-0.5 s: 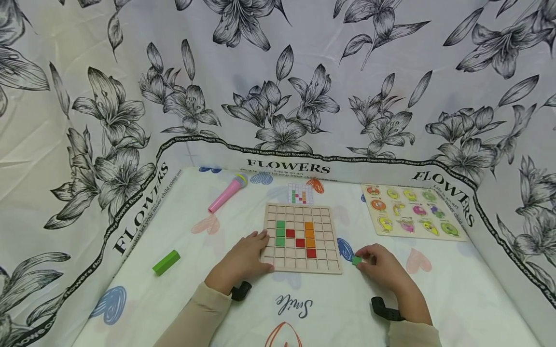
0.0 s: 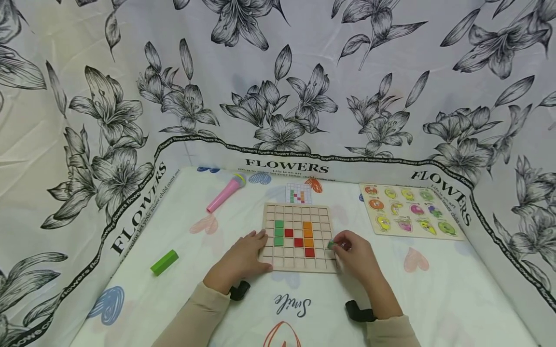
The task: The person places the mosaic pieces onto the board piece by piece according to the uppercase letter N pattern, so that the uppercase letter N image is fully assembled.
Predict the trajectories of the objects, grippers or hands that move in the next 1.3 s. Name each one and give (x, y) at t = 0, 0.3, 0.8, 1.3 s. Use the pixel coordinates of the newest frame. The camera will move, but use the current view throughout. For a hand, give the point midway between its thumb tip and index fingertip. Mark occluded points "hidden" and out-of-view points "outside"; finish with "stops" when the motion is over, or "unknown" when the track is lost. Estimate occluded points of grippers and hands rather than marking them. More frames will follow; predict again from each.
small green square mosaic tile: (331, 246) (284, 248) (277, 250) (276, 252)
right hand: (327, 247) (282, 248) (272, 250) (271, 254)

